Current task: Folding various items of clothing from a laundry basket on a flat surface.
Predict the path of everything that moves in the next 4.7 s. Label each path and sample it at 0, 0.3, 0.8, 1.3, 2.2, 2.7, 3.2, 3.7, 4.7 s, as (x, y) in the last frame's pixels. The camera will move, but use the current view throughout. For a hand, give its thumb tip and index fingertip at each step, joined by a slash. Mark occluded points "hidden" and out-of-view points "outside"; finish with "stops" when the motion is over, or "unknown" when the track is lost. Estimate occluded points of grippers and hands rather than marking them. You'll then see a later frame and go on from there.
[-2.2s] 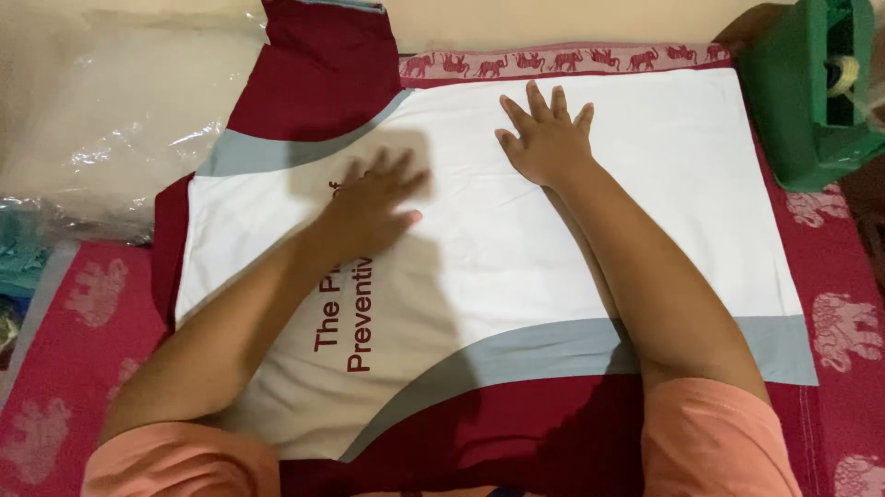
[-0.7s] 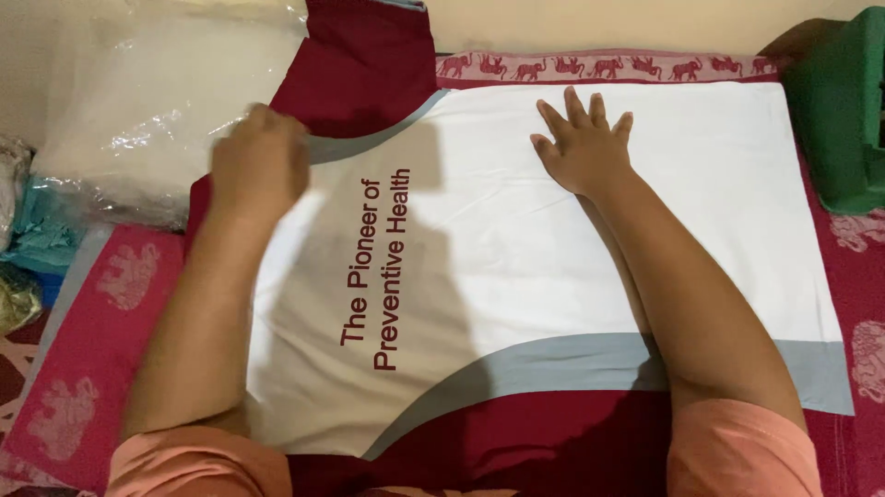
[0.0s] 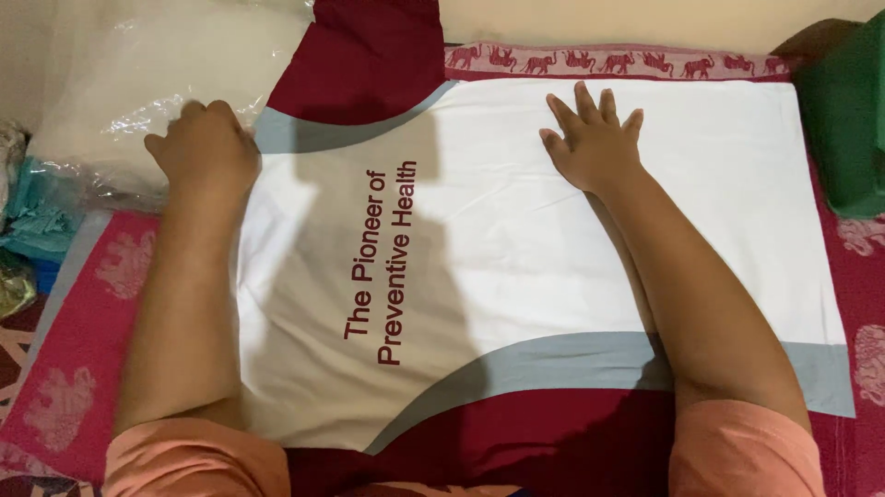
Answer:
white and maroon polo shirt: (512, 269) (496, 269) (496, 269) (496, 269) (496, 269) (492, 280) (497, 288) (497, 283) (500, 256)
left hand: (242, 133)/(228, 133) (403, 191)/(387, 137) (414, 191)/(393, 142) (449, 269)/(465, 217) (274, 362)/(268, 323) (235, 471)/(205, 489) outside/(190, 426) outside (66, 395)/(199, 322)
right hand: (545, 134)/(555, 98) (551, 141)/(555, 104) (620, 276)/(609, 230) (660, 324)/(661, 258) (836, 464)/(877, 428) (832, 492)/outside outside outside outside

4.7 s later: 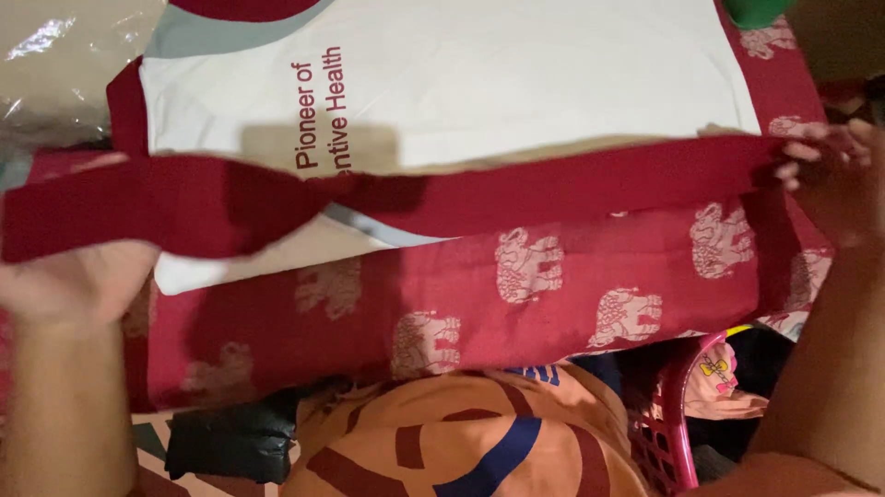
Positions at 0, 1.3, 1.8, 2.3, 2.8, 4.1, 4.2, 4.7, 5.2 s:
white and maroon polo shirt: (436, 124) (442, 117) (433, 124) (428, 128) (423, 135) (458, 113) (461, 112) (469, 117) (469, 115)
left hand: outside/(123, 172) (109, 122)/(131, 118) (438, 203)/(446, 148) (435, 210)/(444, 153) (436, 218)/(438, 208) (342, 229)/(330, 197) (339, 226)/(329, 203) (332, 227)/(324, 187) (329, 230)/(295, 157)
right hand: (863, 132)/(833, 129) (750, 91)/(768, 49) (512, 181)/(503, 123) (695, 111)/(695, 74) (730, 101)/(747, 92) (359, 145)/(346, 125) (316, 162)/(297, 146) (315, 59)/(308, 58) (312, 50)/(298, 43)

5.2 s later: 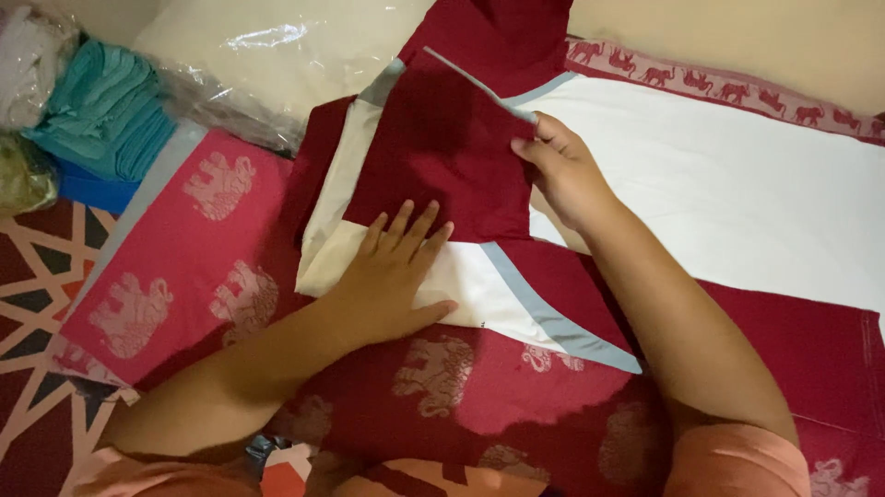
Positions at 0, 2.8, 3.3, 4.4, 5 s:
white and maroon polo shirt: (602, 235) (596, 243) (612, 234) (621, 240) (647, 218)
left hand: (448, 306)/(448, 228) (382, 206)/(377, 171) (371, 201)/(363, 165) (317, 237)/(303, 182) (282, 51)/outside

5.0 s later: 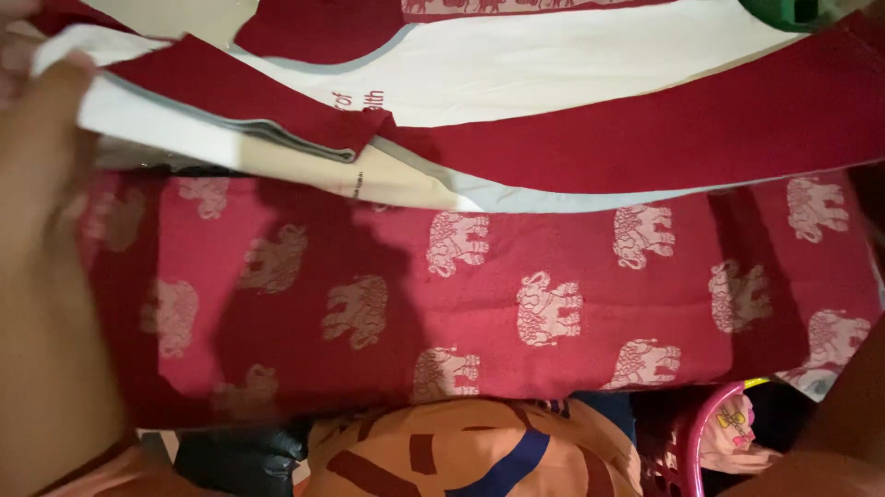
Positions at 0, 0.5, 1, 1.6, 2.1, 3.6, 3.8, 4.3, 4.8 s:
white and maroon polo shirt: (477, 110) (482, 192) (487, 194) (482, 185) (461, 181) (484, 217) stops
left hand: (64, 57)/(19, 3) (208, 297)/(180, 266) (322, 269)/(311, 211) (428, 108)/(432, 76) (432, 55)/(434, 37) (471, 155)/(484, 106) (462, 168)/(460, 124) stops

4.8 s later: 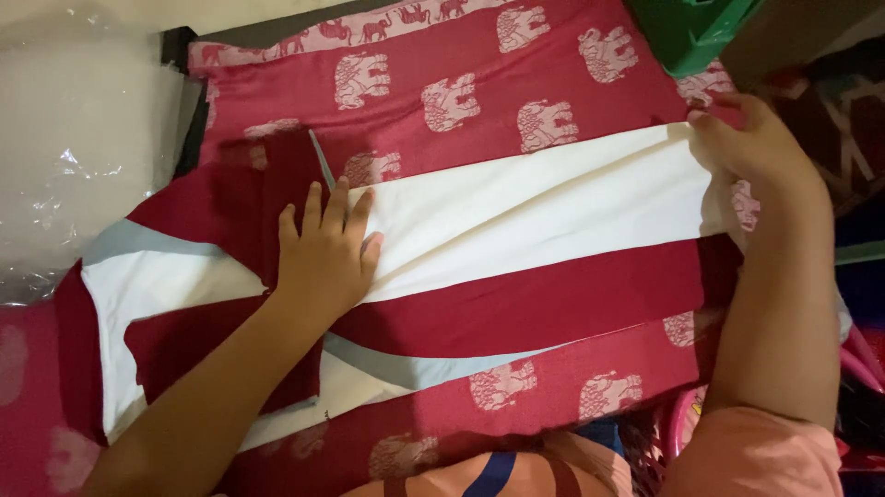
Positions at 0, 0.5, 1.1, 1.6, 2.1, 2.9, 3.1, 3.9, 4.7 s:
white and maroon polo shirt: (415, 276) (416, 276) (414, 288) (404, 288) (412, 273) (381, 296) (350, 310) (362, 311) (362, 313)
left hand: (376, 239)/(364, 190) (374, 239)/(362, 190) (344, 279)/(324, 216) (141, 269)/(121, 233) (140, 257)/(118, 244) (135, 274)/(126, 271) (116, 281)/(107, 277) (131, 278)/(121, 242) (129, 297)/(82, 242)
right hand: (702, 120)/(724, 106) (704, 149)/(752, 104) (594, 189)/(600, 162) (568, 180)/(584, 141) (308, 186)/(330, 144) (284, 165)/(253, 105) (198, 280)/(146, 235) (260, 480)/(220, 495) (288, 481)/(261, 467)

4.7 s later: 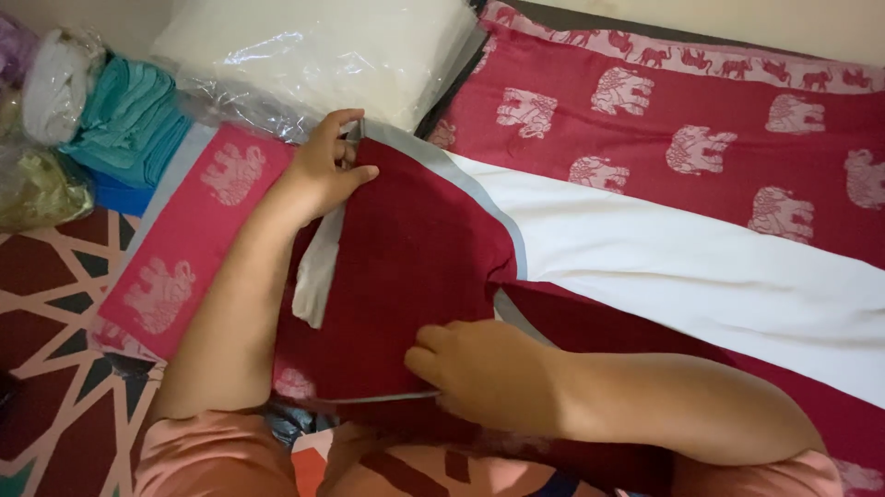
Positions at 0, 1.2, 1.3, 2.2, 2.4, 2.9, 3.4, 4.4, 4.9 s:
white and maroon polo shirt: (560, 290) (586, 286) (585, 287) (587, 299) (589, 300) (584, 299) (601, 300) (583, 291) (591, 297)
left hand: (368, 174)/(360, 113) (371, 173)/(358, 115) (371, 173)/(357, 114) (318, 343)/(358, 327) (335, 344)/(360, 328) (352, 190)/(344, 167) (378, 235)/(395, 180) (332, 169)/(334, 147) (500, 254)/(520, 223)
right hand: (442, 393)/(423, 368) (622, 280)/(614, 259) (646, 288)/(637, 271) (482, 343)/(455, 328) (482, 350)/(455, 327) (495, 240)/(493, 225) (506, 270)/(481, 233) (577, 302)/(570, 239) (865, 410)/(881, 354)

